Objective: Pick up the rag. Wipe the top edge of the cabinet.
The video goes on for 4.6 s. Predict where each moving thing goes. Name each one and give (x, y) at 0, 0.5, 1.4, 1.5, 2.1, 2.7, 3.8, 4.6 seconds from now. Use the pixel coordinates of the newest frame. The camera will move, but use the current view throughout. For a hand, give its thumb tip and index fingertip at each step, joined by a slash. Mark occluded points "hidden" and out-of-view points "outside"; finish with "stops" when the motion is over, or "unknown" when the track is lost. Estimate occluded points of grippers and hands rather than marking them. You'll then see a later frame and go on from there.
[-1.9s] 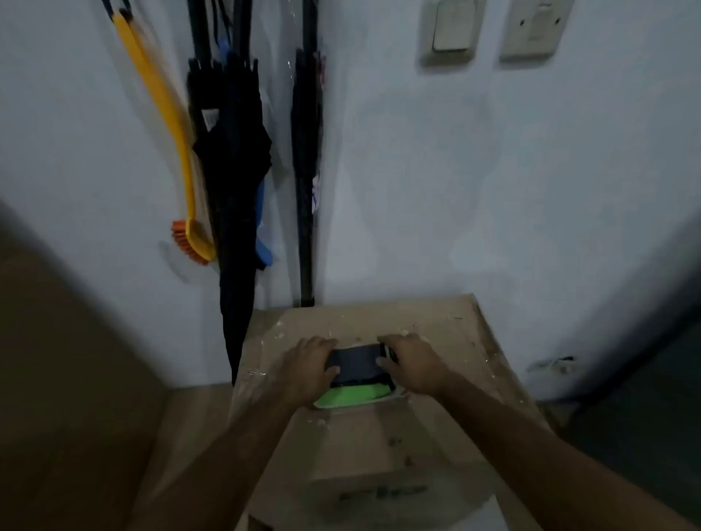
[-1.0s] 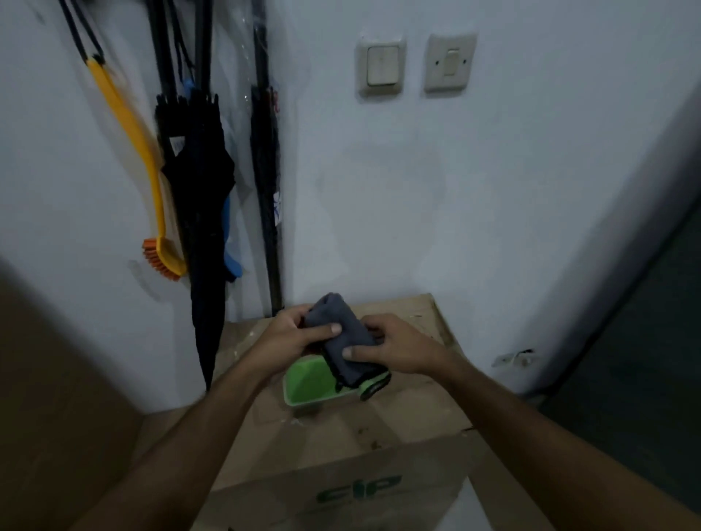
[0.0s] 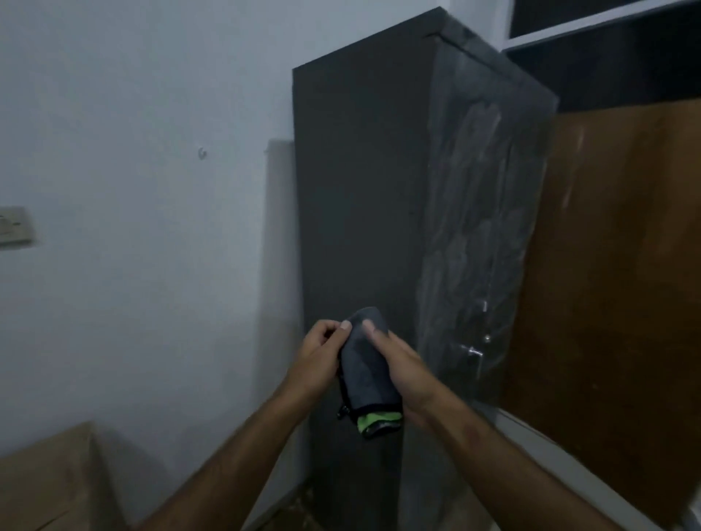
gray and green rag: (368, 372) (445, 248) (464, 29) (461, 26) (455, 46) (467, 41) (487, 73) (489, 66)
left hand: (348, 323)/(351, 337) (428, 214)/(413, 215) (435, 5)/(432, 10) (434, 4)/(433, 14) outside/(441, 10) (428, 26)/(435, 15) (471, 67)/(459, 29) (473, 65)/(462, 21)
right hand: (361, 323)/(346, 333) (444, 206)/(432, 222) (463, 33)/(460, 13) (459, 30)/(456, 9) (451, 57)/(445, 42) (461, 51)/(456, 35) (484, 83)/(478, 71) (488, 73)/(483, 58)

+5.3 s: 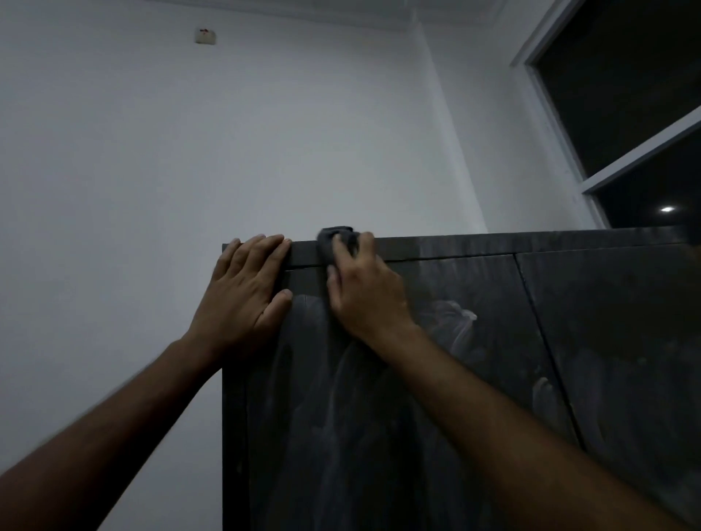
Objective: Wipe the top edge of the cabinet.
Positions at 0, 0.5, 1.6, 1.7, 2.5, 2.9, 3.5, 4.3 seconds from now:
gray and green rag: (341, 250) (377, 255) (518, 241) (480, 248) (517, 248) (521, 239) (511, 247) (535, 232)
left hand: (288, 289)/(283, 246) (348, 297)/(340, 247) (454, 283)/(427, 242) (461, 281)/(428, 241) (461, 280)/(427, 243) (453, 279)/(428, 241) (457, 275)/(428, 243) (526, 253)/(529, 222)
right hand: (331, 268)/(339, 236) (373, 279)/(376, 242) (506, 253)/(520, 225) (476, 269)/(479, 237) (510, 264)/(508, 237) (524, 253)/(518, 224) (518, 257)/(504, 235) (642, 251)/(643, 239)

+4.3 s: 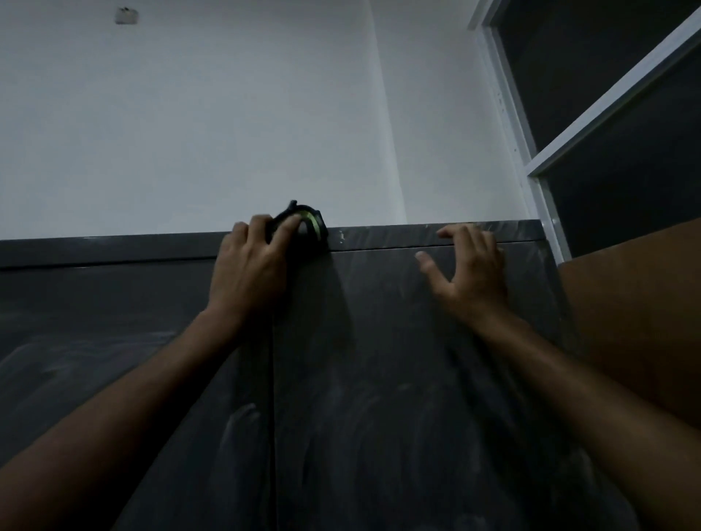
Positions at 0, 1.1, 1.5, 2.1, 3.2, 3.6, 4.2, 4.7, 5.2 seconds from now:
gray and green rag: (294, 230) (392, 288) (435, 277) (436, 275) (527, 229) (527, 224) (558, 283) (569, 342) (569, 378)
left hand: (276, 255)/(287, 217) (380, 302)/(393, 274) (426, 291)/(437, 262) (430, 292)/(433, 260) (522, 239)/(524, 213) (524, 232)/(526, 207) (552, 297)/(553, 273) (611, 352)/(551, 302) (546, 349)/(541, 343)
right hand: (421, 253)/(439, 238) (542, 261)/(541, 253) (547, 263)/(545, 252) (558, 277)/(541, 267) (559, 284)/(551, 262) (565, 282)/(547, 273) (565, 299)/(548, 294) (566, 329)/(557, 328) (584, 329)/(541, 352)

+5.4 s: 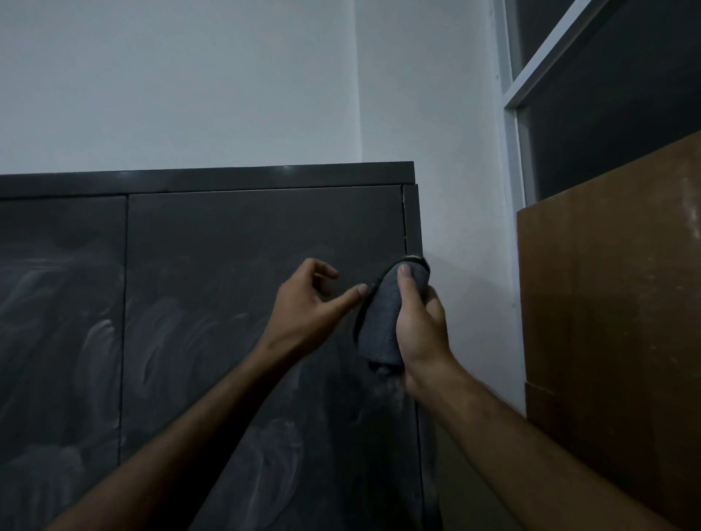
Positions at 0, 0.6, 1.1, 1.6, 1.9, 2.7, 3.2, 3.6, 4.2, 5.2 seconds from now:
gray and green rag: (387, 315) (373, 265) (354, 290) (349, 247) (272, 284) (187, 273) (176, 294) (154, 300) (153, 235) (44, 264)
left hand: (363, 288)/(337, 280) (261, 244)/(257, 206) (257, 246)/(257, 207) (222, 247)/(229, 211) (182, 259)/(192, 223) (86, 263)/(89, 223) (87, 264)/(88, 222) (88, 264)/(89, 222) (80, 261)/(88, 223) outside
right hand: (403, 266)/(395, 280) (358, 280)/(362, 258) (343, 304)/(342, 289) (336, 263)/(339, 249) (264, 301)/(265, 289) (176, 289)/(180, 277) (166, 309)/(168, 296) (144, 317)/(146, 304) (140, 251)/(147, 240) (30, 284)/(38, 272)

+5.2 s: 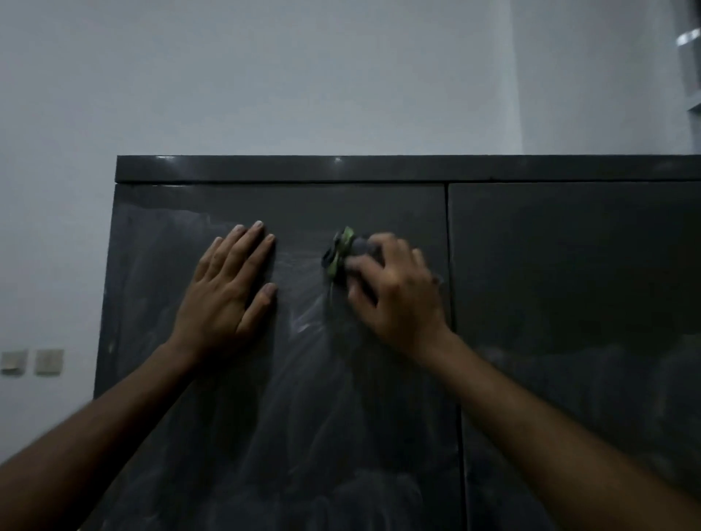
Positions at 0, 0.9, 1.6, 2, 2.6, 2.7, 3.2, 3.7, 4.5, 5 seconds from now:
gray and green rag: (366, 257) (309, 287) (274, 229) (250, 221) (172, 294) (198, 294) (167, 232) (141, 200) (185, 241) (196, 324)
left hand: (271, 282)/(265, 234) (263, 296)/(265, 241) (185, 299)/(174, 244) (173, 294)/(171, 244) (107, 270)/(114, 233) (103, 271)/(112, 234) (67, 262)/(74, 223) (36, 244)/(97, 237) (91, 268)/(125, 249) (121, 286)/(120, 248)
right hand: (353, 279)/(354, 266) (295, 309)/(299, 295) (257, 246)/(264, 235) (236, 239)/(241, 228) (162, 313)/(169, 300) (192, 315)/(196, 302) (153, 248)/(167, 238) (122, 216)/(137, 206) (169, 265)/(175, 253) (188, 340)/(189, 326)

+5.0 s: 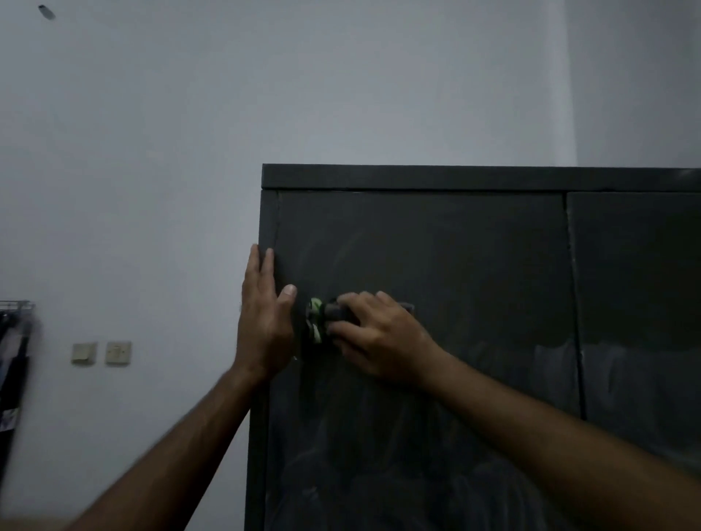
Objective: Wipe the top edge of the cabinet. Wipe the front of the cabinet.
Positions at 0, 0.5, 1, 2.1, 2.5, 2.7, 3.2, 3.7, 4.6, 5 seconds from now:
gray and green rag: (344, 319) (413, 278) (478, 242) (306, 307) (277, 335) (300, 391) (300, 418) (300, 451) (315, 467) (331, 461)
left hand: (287, 284)/(268, 249) (300, 299)/(266, 252) (300, 299)/(267, 252) (251, 301)/(252, 263) (218, 307)/(249, 293) (220, 325)/(255, 310) (242, 341)/(259, 320) (287, 410)/(306, 409) (327, 481)/(332, 450) (320, 466)/(335, 446)
right hand: (340, 333)/(336, 321) (411, 296)/(406, 279) (462, 260)/(467, 236) (303, 336)/(297, 313) (277, 370)/(267, 345) (309, 418)/(299, 399) (300, 444)/(291, 416) (305, 431)/(322, 391) (347, 425)/(337, 418) (317, 500)/(328, 449)

